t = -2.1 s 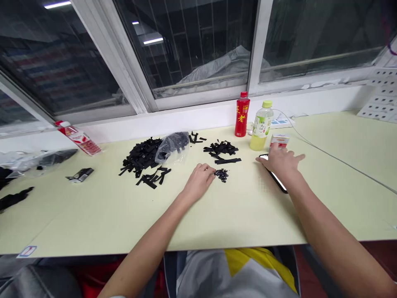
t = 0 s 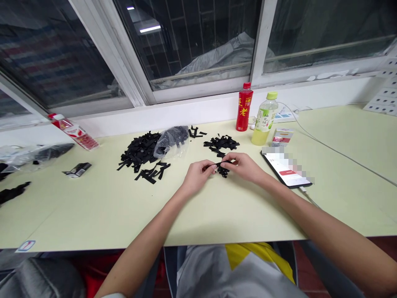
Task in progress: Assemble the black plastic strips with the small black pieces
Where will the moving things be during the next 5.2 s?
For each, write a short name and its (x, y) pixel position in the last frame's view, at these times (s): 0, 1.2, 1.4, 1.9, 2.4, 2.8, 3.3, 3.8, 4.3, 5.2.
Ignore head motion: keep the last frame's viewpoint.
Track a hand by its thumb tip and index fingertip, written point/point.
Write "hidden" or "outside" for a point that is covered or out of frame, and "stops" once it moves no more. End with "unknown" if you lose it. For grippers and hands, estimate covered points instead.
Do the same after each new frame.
black plastic strip: (220, 163) (219, 163) (213, 176) (222, 167) (221, 167) (220, 167) (218, 166) (201, 154) (210, 162) (219, 166)
left hand: (217, 166)/(218, 170) (211, 165)/(211, 171) (211, 162)/(209, 165) (222, 164)/(222, 175) (223, 172)/(221, 174) (221, 171)/(221, 172) (220, 167)/(220, 171) (204, 154)/(204, 156) (213, 162)/(212, 167) (222, 168)/(223, 173)
right hand: (222, 164)/(221, 166) (224, 162)/(223, 164) (221, 174)/(219, 176) (220, 170)/(221, 172) (222, 169)/(222, 170) (223, 166)/(223, 168) (219, 166)/(220, 171) (212, 177)/(210, 179) (217, 171)/(218, 175) (219, 165)/(220, 169)

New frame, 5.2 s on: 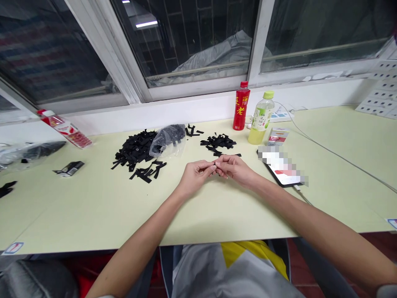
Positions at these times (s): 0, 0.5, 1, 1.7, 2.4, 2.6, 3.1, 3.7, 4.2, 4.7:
black plastic strip: (215, 165) (223, 158) (214, 168) hidden hidden hidden hidden hidden hidden hidden
black plastic strip: hidden hidden (219, 155) (228, 156) (225, 158) (225, 158) (221, 168) (223, 158) (220, 159) (218, 165)
left hand: (218, 167)/(220, 172) (217, 167)/(219, 167) (216, 166)/(218, 169) (172, 159)/(170, 158) (199, 161)/(199, 162) (203, 160)/(204, 161) (215, 163)/(213, 165) (212, 168)/(215, 166) (208, 166)/(210, 167) (218, 166)/(216, 169)
right hand: (216, 164)/(217, 168) (220, 159)/(215, 159) (216, 164)/(218, 165) (232, 156)/(231, 154) (230, 153)/(227, 157) (226, 151)/(222, 154) (219, 160)/(213, 161) (222, 156)/(224, 161) (222, 161)/(221, 164) (218, 165)/(217, 169)

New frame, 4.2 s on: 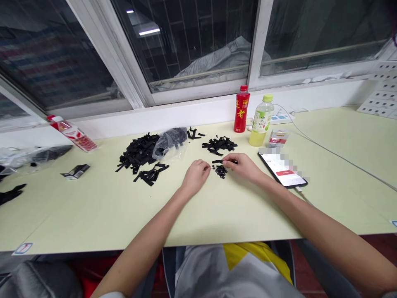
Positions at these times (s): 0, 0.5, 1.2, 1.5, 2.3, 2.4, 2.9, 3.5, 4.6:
black plastic strip: (221, 161) (219, 167) (218, 169) (218, 170) (215, 166) (213, 164) (214, 166) (218, 168) (213, 171)
left hand: (210, 168)/(212, 170) (220, 168)/(218, 171) (222, 172)/(220, 176) (223, 176)/(221, 177) (219, 167)/(218, 169) (216, 166)/(215, 167) (218, 168)/(217, 170) (221, 170)/(221, 171) (219, 169)/(220, 170)
right hand: (223, 163)/(222, 166) (219, 167)/(218, 171) (220, 171)/(217, 175) (222, 170)/(218, 174) (227, 165)/(223, 167) (231, 165)/(227, 167) (229, 171)/(229, 174) (218, 167)/(219, 168) (219, 169)/(220, 167)

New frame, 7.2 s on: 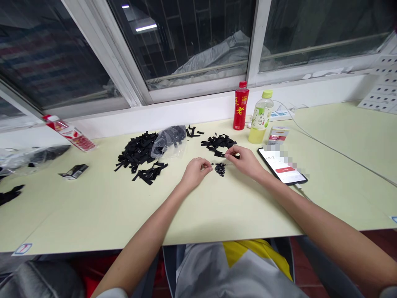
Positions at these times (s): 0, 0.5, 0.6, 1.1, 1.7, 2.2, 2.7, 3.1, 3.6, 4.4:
black plastic strip: (224, 155) (224, 156) (223, 158) (215, 171) (215, 171) (218, 169) (217, 165) (210, 162) (211, 164) (217, 166)
left hand: (212, 168)/(211, 169) (211, 170)/(209, 170) (211, 169)/(208, 171) (217, 166)/(219, 174) (220, 166)/(221, 176) (220, 174)/(219, 181) (218, 167)/(220, 170) (213, 163)/(214, 169) (212, 167)/(212, 173) (219, 168)/(221, 174)
right hand: (227, 155)/(226, 157) (226, 157)/(225, 158) (225, 157)/(225, 160) (218, 170)/(217, 171) (218, 170)/(219, 172) (222, 168)/(219, 169) (219, 166)/(217, 165) (228, 170)/(224, 172) (227, 169)/(225, 171) (217, 166)/(219, 167)

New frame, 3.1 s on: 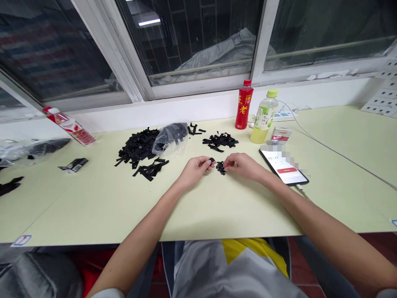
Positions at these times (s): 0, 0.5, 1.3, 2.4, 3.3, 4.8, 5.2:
black plastic strip: (212, 160) (212, 162) (218, 164) (219, 164) (224, 163) (218, 167) (199, 164)
left hand: (214, 161)/(215, 167) (213, 165)/(213, 171) (221, 166)/(222, 172) (222, 168)/(228, 174) (217, 164)/(221, 166) (222, 168)/(220, 178) (178, 160)/(182, 160)
right hand: (229, 168)/(225, 170) (228, 168)/(226, 170) (219, 164)/(220, 165) (221, 169)/(222, 167) (227, 154)/(224, 160) (220, 165)/(222, 170) (229, 153)/(224, 154)

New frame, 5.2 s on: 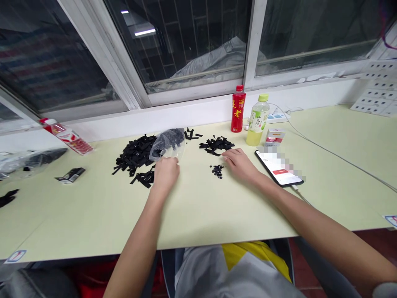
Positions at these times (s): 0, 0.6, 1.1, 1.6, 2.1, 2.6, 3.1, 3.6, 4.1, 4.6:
black plastic strip: (196, 170) (175, 168) (160, 167) stops
black plastic strip: hidden (228, 159) (227, 160) (216, 163) (217, 166) (214, 166) (223, 160) stops
left hand: (176, 166)/(180, 166) (187, 161)/(186, 163) (200, 164)/(202, 166) (218, 168)/(219, 172) (215, 171)/(219, 171) (206, 166)/(211, 165) (214, 171)/(214, 171) (212, 171)/(213, 171) (208, 166)/(211, 167) (204, 170)/(207, 172)
right hand: (225, 157)/(221, 158) (232, 155)/(231, 156) (225, 156)/(226, 158) (218, 163)/(220, 167) (219, 167)/(217, 166) (219, 167)/(215, 164) (224, 161)/(223, 163) stops

